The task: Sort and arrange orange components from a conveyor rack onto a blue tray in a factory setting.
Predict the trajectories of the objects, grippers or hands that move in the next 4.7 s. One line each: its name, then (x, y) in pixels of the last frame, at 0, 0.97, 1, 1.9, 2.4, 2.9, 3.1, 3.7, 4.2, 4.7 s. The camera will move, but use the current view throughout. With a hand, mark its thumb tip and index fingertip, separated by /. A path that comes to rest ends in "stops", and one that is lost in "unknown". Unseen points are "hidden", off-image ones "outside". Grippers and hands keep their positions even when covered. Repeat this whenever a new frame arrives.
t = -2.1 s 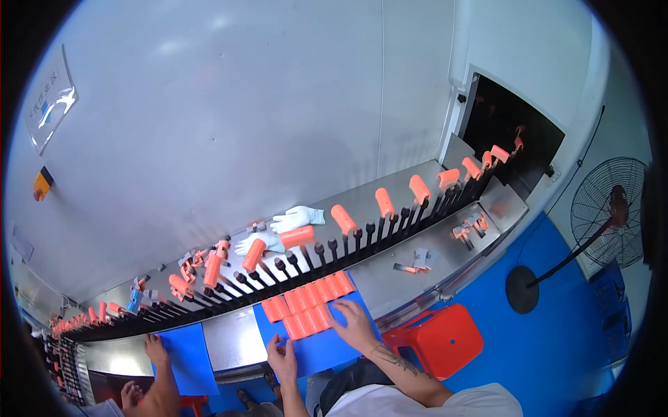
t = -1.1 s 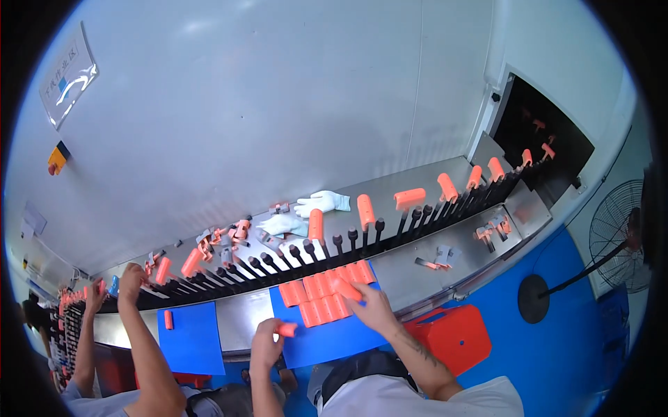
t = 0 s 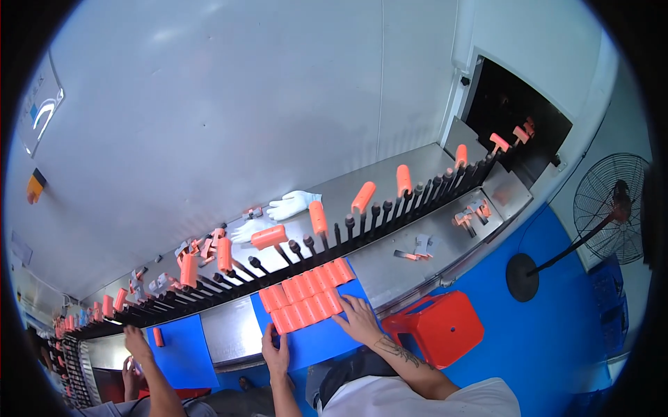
orange plastic shell: (318, 218) (219, 253) (219, 253) (261, 328) (259, 302) stops
orange plastic shell: (363, 197) (257, 235) (255, 234) (356, 298) (353, 298) (347, 297) stops
orange plastic shell: (500, 142) (500, 142) (500, 142) (500, 142) (500, 142) (500, 142) (500, 142) (220, 275) (260, 339) (262, 328)
orange plastic shell: hidden (451, 177) (451, 177) (451, 177) (451, 177) (451, 177) (451, 177) (314, 234) (284, 266) (350, 300)
left hand: (281, 334)/(267, 324) (229, 267)/(219, 264) (224, 269)/(215, 266) (265, 330)/(256, 330) (261, 304)/(248, 301) (268, 313)/(254, 306) (291, 270)/(284, 263) (228, 272)/(215, 268) (264, 342)/(259, 341) (263, 330)/(251, 330)
right hand: (336, 316)/(341, 300) (268, 251)/(271, 238) (263, 248)/(268, 237) (356, 310)/(361, 297) (357, 311)/(359, 298) (379, 295)/(380, 283) (382, 218)/(393, 202) (313, 235)/(319, 227) (283, 275)/(284, 255) (350, 311)/(357, 299)

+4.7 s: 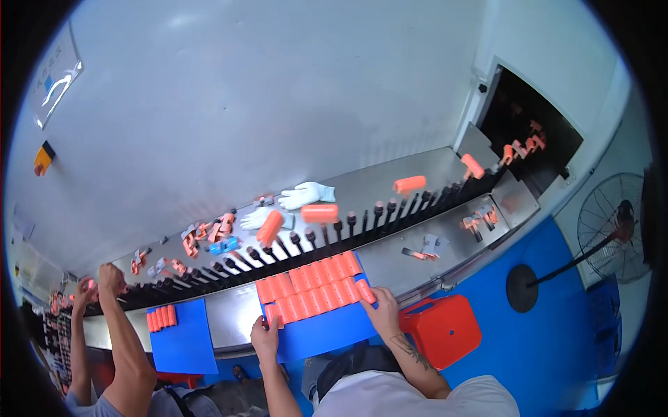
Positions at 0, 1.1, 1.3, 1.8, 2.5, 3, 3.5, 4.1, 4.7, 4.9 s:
orange plastic shell: (409, 185) (312, 223) (285, 218) (322, 337) (364, 321) stops
orange plastic shell: (473, 166) (396, 199) (372, 192) (386, 309) (382, 311) (373, 311) stops
orange plastic shell: hidden hidden (389, 204) (389, 204) (389, 204) (389, 204) (389, 204) (287, 202) (319, 348) (328, 351)
orange plastic shell: hidden hidden (430, 189) (430, 189) (430, 189) (430, 189) (430, 189) (372, 173) (384, 333) (353, 338)
left hand: (274, 319)/(260, 318) (317, 238)/(305, 234) (294, 238)/(278, 238) (330, 340)/(328, 334) (365, 325)/(369, 314) (365, 334)/(363, 323) (370, 297)/(364, 282) (281, 224)/(278, 230) (318, 356)/(314, 343) (321, 356)/(327, 345)
right hand: (364, 302)/(372, 290) (404, 210)/(411, 203) (379, 207)/(385, 197) (392, 316)/(393, 299) (386, 317)/(392, 306) (374, 327)/(382, 317) (407, 257)/(411, 244) (363, 199)/(366, 196) (383, 344)/(386, 329) (356, 348)/(361, 338)

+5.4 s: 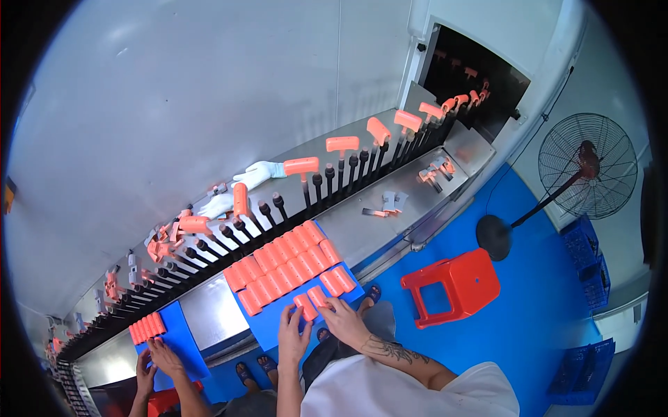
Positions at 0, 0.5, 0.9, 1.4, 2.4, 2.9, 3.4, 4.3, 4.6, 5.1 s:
orange plastic shell: (305, 306) (317, 298) (309, 304) stops
orange plastic shell: (342, 144) (342, 144) (342, 144) (163, 210) (280, 323) (283, 316) stops
orange plastic shell: (379, 131) (379, 131) (379, 131) (239, 185) (292, 315) (295, 310) stops
orange plastic shell: hidden hidden hidden (293, 143) (293, 143) (293, 143) (235, 172) (247, 343) (252, 341) (258, 333)
orange plastic shell: hidden hidden hidden (341, 127) (341, 127) (341, 127) (278, 153) (259, 329) (263, 330) (267, 325)
left hand: (308, 322)/(299, 308) (321, 313)/(311, 300) (254, 215)/(258, 192) (176, 226)/(176, 230) (284, 337)/(272, 324) (279, 316)/(268, 307) (232, 201)/(230, 191) (250, 350)/(250, 338) (247, 346)/(243, 335) (246, 340)/(236, 333)
right hand: (326, 319)/(322, 310) (345, 305)/(336, 296) (306, 161)/(296, 152) (251, 195)/(256, 186) (296, 335)/(293, 326) (310, 302)/(308, 292) (281, 176)/(288, 168) (271, 345)/(262, 338) (271, 348)/(264, 339) (343, 280)/(355, 267)

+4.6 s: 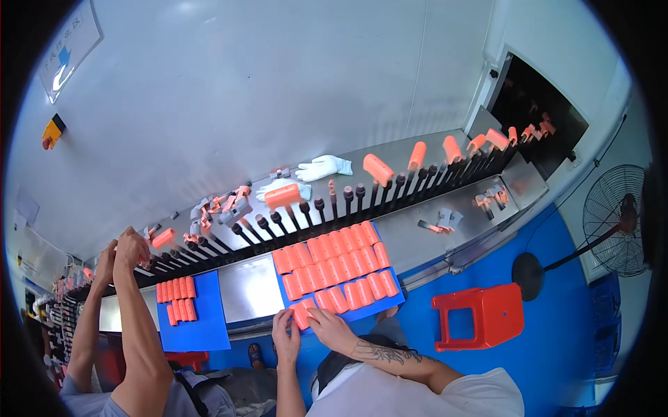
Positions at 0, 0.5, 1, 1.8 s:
blue tray: (337, 276) (338, 274) (384, 285) (427, 411)
left hand: (291, 321)/(290, 309) (288, 316)/(280, 308) (355, 342)/(340, 327) outside
right hand: (315, 327)/(311, 317) (397, 277)/(410, 267) (444, 276)/(434, 275) (482, 386)/(473, 389)

